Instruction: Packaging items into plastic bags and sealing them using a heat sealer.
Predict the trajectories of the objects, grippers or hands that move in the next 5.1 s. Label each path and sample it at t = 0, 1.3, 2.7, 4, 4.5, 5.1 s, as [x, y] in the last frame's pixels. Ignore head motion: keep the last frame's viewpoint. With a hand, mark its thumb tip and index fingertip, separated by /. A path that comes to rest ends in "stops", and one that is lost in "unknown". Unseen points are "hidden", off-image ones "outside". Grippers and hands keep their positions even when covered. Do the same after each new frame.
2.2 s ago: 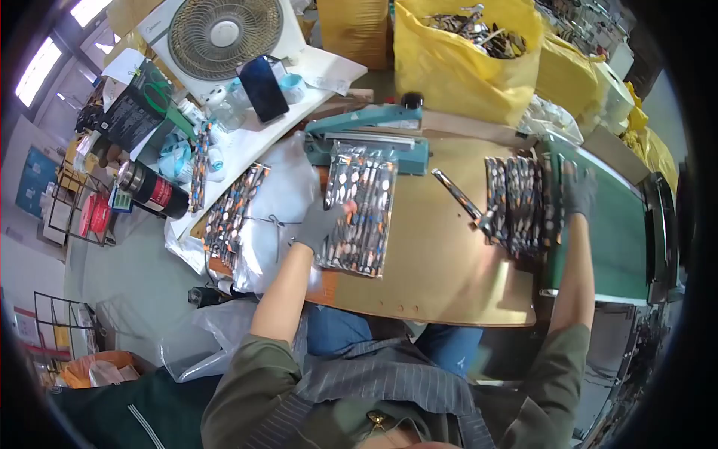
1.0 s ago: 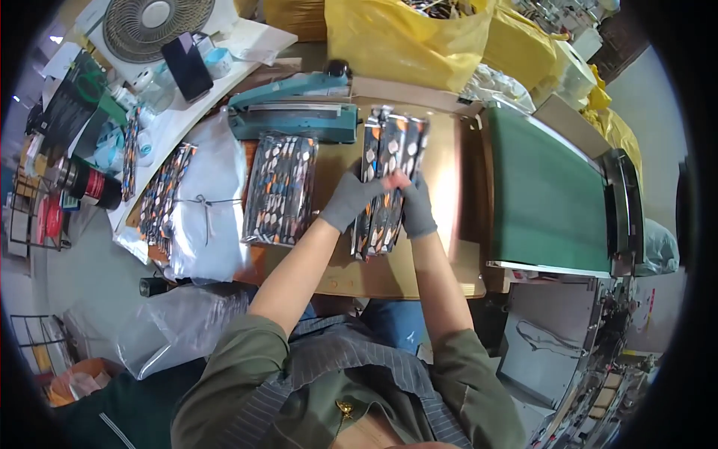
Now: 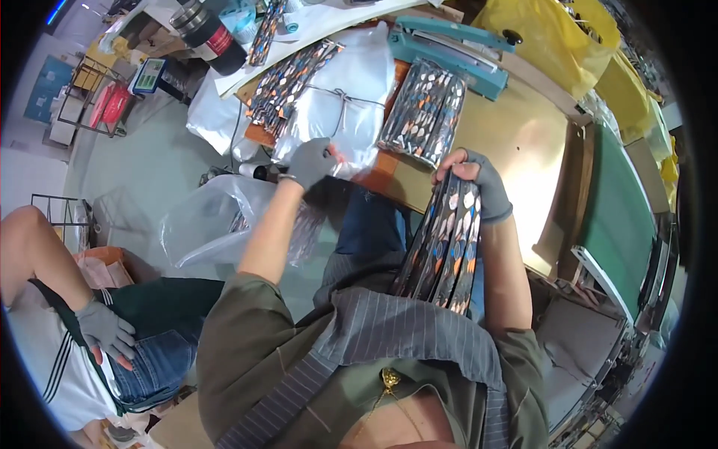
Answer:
sealed pack of wrapped chopsticks: [424, 111] [424, 111] [424, 111] [430, 134] [270, 174] [242, 215]
bundle of wrapped chopsticks: [447, 241] [475, 236] [469, 134] [436, 118] [258, 102] [249, 207]
small clear plastic bag: [342, 152] [479, 196] [472, 127] [438, 113] [253, 91] [249, 207]
large clear plastic sack: [224, 222] [224, 222] [224, 222] [224, 222] [232, 224] [253, 226]
left hand: [342, 161]/[329, 155] [495, 234]/[471, 232] [481, 117]/[472, 102] [427, 102]/[411, 106] [195, 212]/[177, 203] [185, 270]/[199, 274]
right hand: [461, 169]/[448, 169] [491, 226]/[491, 228] [520, 73]/[526, 78] [442, 128]/[461, 124] [289, 126]/[283, 91] [231, 210]/[230, 198]

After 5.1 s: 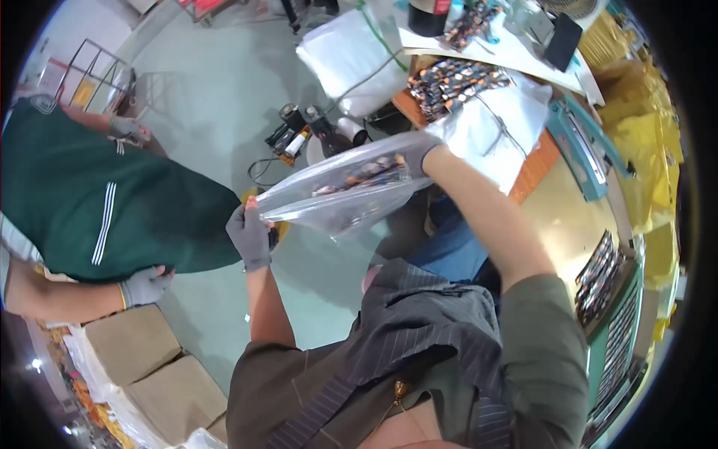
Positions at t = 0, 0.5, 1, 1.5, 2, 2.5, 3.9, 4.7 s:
large clear plastic sack: [342, 189] [352, 173] stops
bundle of wrapped chopsticks: [599, 278] [599, 278] [599, 278] [599, 278] [591, 268] [581, 245] [549, 285] [524, 312]
small clear plastic bag: hidden hidden [491, 105] [550, 260] [558, 171] [575, 187] hidden [552, 286]
left hand: [249, 198]/[262, 210] [433, 152]/[431, 139] [477, 82]/[478, 96] [563, 260]/[564, 269] [568, 218]/[567, 205] [574, 238]/[579, 213] [577, 269]/[577, 256] [522, 313]/[508, 299]
right hand: [358, 164]/[348, 150] [547, 205]/[548, 194] [558, 289]/[554, 280] [541, 265]/[540, 268] [597, 263]/[612, 279] [621, 329]/[619, 339] [591, 243]/[613, 222] [541, 321]/[521, 295]

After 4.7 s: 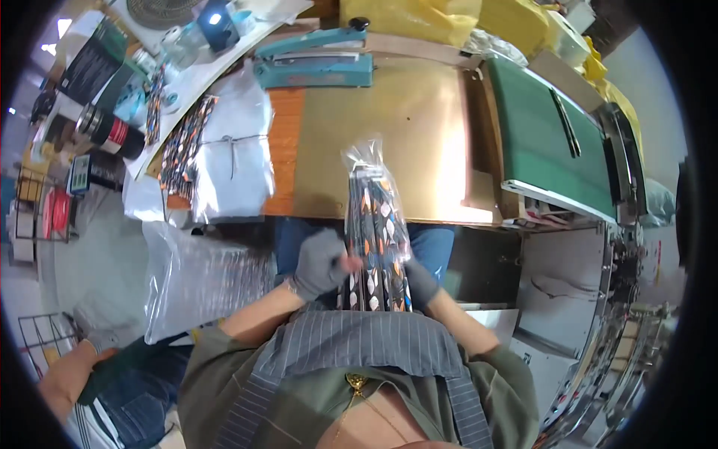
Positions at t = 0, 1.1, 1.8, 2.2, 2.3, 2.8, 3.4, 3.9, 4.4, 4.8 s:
bundle of wrapped chopsticks: [376, 247] [382, 108] [366, 105] [345, 133] [330, 125] [317, 125] [311, 127] [302, 128] stops
small clear plastic bag: [374, 202] [385, 106] [367, 108] [345, 129] [330, 122] [317, 124] [310, 122] [302, 128] stops
patterned chopstick wrappers: [567, 123] [567, 123] [567, 123] [567, 123] [567, 123] [567, 123] [458, 86] [427, 133] [474, 157] [446, 159]
bare wooden chopsticks: hidden hidden hidden hidden hidden hidden hidden hidden [438, 118] [447, 105]
left hand: [357, 259]/[336, 260] [344, 64]/[345, 70] [360, 52]/[357, 50] [340, 109]/[338, 109] [327, 98]/[326, 100] [312, 98]/[311, 100] [304, 107]/[296, 103] [392, 153]/[390, 131] [379, 170]/[383, 188] [350, 164]/[357, 181]
right hand: [399, 237]/[361, 237] [454, 84]/[455, 82] [387, 78]/[396, 70] [368, 21]/[378, 24] [342, 16]/[354, 16] [352, 44]/[360, 46] [453, 115]/[465, 115] [435, 142]/[436, 123] [419, 146]/[413, 152] [511, 75]/[493, 76]

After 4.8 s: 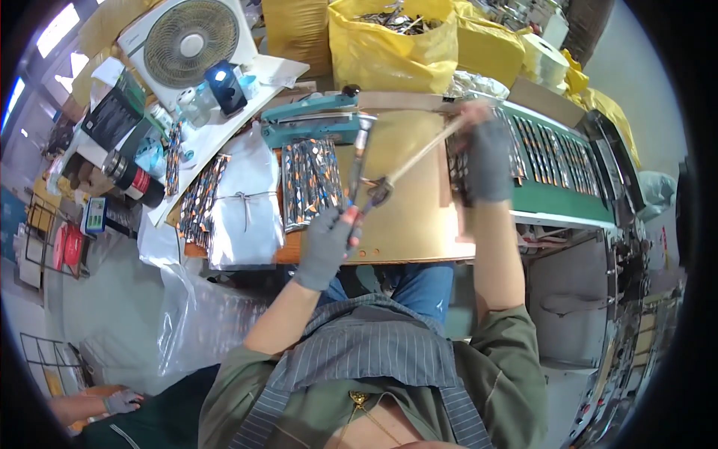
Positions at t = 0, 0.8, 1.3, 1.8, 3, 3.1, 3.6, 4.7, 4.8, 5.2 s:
patterned chopstick wrappers: [361, 185] [370, 199] [380, 213] [364, 211] [230, 171] [240, 175] [348, 192] [372, 225] [377, 227] [383, 217]
bare wooden chopsticks: [424, 152] [411, 123] [436, 165] [478, 139] [395, 136] [394, 123] [420, 184] [466, 185] [469, 164] [472, 193]
patterned chopstick wrappers: hidden hidden hidden hidden [264, 128] [280, 134] [399, 184] [407, 192] [416, 194] [421, 218]
left hand: [349, 210]/[355, 225] [358, 220]/[363, 230] [361, 225]/[370, 245] [354, 227]/[363, 243] [245, 173]/[252, 180] [258, 182]/[265, 189] [358, 219]/[373, 235] [362, 242]/[369, 234] [374, 242]/[379, 241] [393, 239]/[403, 254]
right hand: [475, 114]/[461, 118] [404, 131]/[410, 154] [419, 151]/[401, 148] [496, 82]/[486, 87] [389, 125]/[380, 128] [378, 119]/[370, 124] [402, 188]/[398, 202] [461, 148]/[454, 163] [446, 157]/[445, 178] [462, 173]/[441, 172]

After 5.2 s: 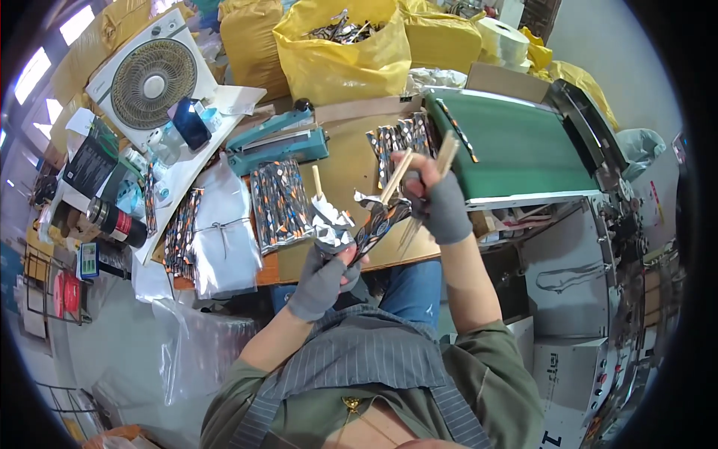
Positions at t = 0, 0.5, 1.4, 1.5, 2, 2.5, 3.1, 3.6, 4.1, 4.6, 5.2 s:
patterned chopstick wrappers: [332, 228] [313, 208] [358, 199] [377, 183] hidden hidden hidden hidden hidden hidden hidden
bare wooden chopsticks: [429, 189] [490, 160] hidden hidden hidden hidden hidden hidden hidden hidden hidden
patterned chopstick wrappers: [378, 222] [338, 201] [365, 196] [383, 181] hidden hidden hidden hidden hidden hidden hidden
bundle of wrapped chopsticks: [402, 148] [402, 148] [402, 148] [402, 148] [402, 148] [404, 161] [371, 171] [342, 200] [321, 280] [320, 278] [337, 287]
small clear plastic bag: hidden hidden hidden hidden hidden hidden hidden hidden hidden [200, 208] [238, 272]
left hand: [354, 247]/[366, 261] [327, 228]/[337, 238] [352, 213]/[353, 218] [382, 200]/[380, 207] outside [350, 164]/[348, 174] [367, 155]/[367, 168] [352, 225]/[350, 188] [208, 242]/[209, 239] [199, 233]/[196, 233] [221, 273]/[220, 275]
right hand: [413, 170]/[394, 173] [506, 125]/[496, 124] [605, 318]/[608, 317] [607, 314]/[608, 310] [592, 267]/[599, 259] [405, 146]/[435, 132] [372, 158]/[367, 162] [326, 211]/[338, 175] [300, 235]/[302, 234] [305, 228]/[302, 228] [318, 230]/[310, 232]

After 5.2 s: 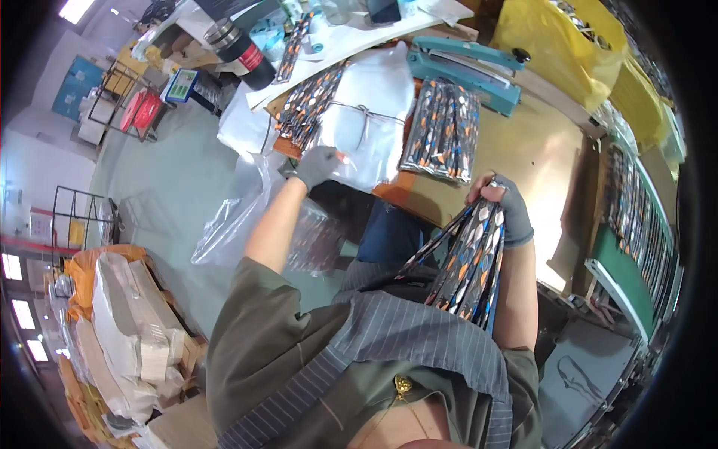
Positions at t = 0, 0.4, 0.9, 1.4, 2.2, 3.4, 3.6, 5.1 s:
large clear plastic sack: [256, 222] [256, 222] [256, 222] [256, 222] [256, 222] [256, 222] [256, 222] [238, 246]
bundle of wrapped chopsticks: [442, 130] [442, 130] [442, 130] [442, 130] [442, 130] hidden hidden [241, 256]
small clear plastic bag: [442, 130] [442, 130] [442, 130] [442, 130] [442, 130] hidden hidden [241, 256]
teal heat sealer: [466, 73] [466, 73] [466, 73] [466, 73] [466, 73] [461, 77] [461, 77] [366, 81]
bundle of wrapped chopsticks: [469, 256] [471, 259] [483, 275] [527, 226] [563, 178] [451, 139] [450, 139] [234, 244]
small clear plastic bag: [359, 166] [461, 171] [532, 201] [539, 222] [576, 177] [457, 126] [455, 127] [221, 242]
small clear plastic bag: hidden [390, 185] [437, 224] stops
left hand: [341, 158]/[337, 159] [467, 177]/[459, 178] [520, 229]/[506, 229] [551, 177]/[535, 170] [582, 136]/[577, 140] [462, 103]/[461, 102] [461, 104]/[460, 103] [201, 236]/[211, 224]
right hand: [491, 191]/[477, 185] [500, 198]/[488, 186] [532, 212]/[517, 193] [575, 224]/[581, 223] [650, 177]/[660, 163] [513, 74]/[518, 78] [512, 73]/[517, 78] [244, 236]/[229, 214]

